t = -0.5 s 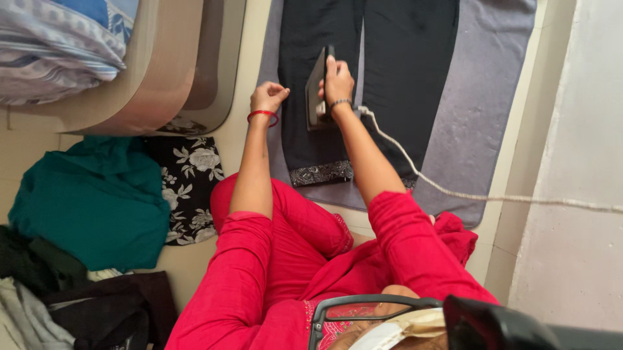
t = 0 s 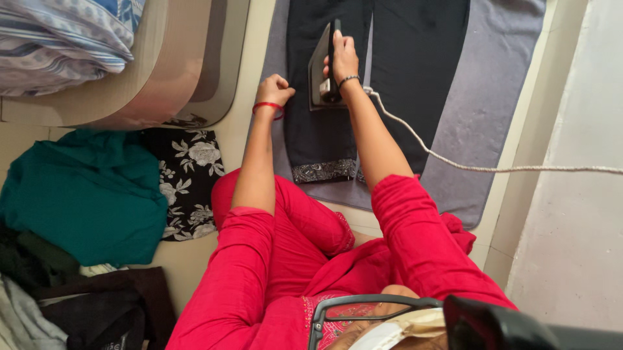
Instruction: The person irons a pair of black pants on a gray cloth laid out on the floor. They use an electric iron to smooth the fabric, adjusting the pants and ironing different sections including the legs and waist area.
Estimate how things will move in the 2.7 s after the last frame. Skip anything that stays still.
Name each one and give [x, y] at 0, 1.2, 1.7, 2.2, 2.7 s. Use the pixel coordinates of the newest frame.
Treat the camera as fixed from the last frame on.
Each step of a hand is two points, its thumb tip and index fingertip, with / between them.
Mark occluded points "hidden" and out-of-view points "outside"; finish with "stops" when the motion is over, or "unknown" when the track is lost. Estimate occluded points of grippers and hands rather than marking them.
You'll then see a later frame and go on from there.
black electric iron: [326, 67] [295, 105] [295, 50] [297, 66] [311, 119]
left hand: [291, 92]/[284, 86] [256, 52]/[267, 33] [246, 45]/[254, 29] stops
right hand: [338, 30]/[333, 43] [299, 76]/[298, 87] [301, 10]/[300, 25] [301, 29]/[301, 42] [317, 91]/[316, 101]

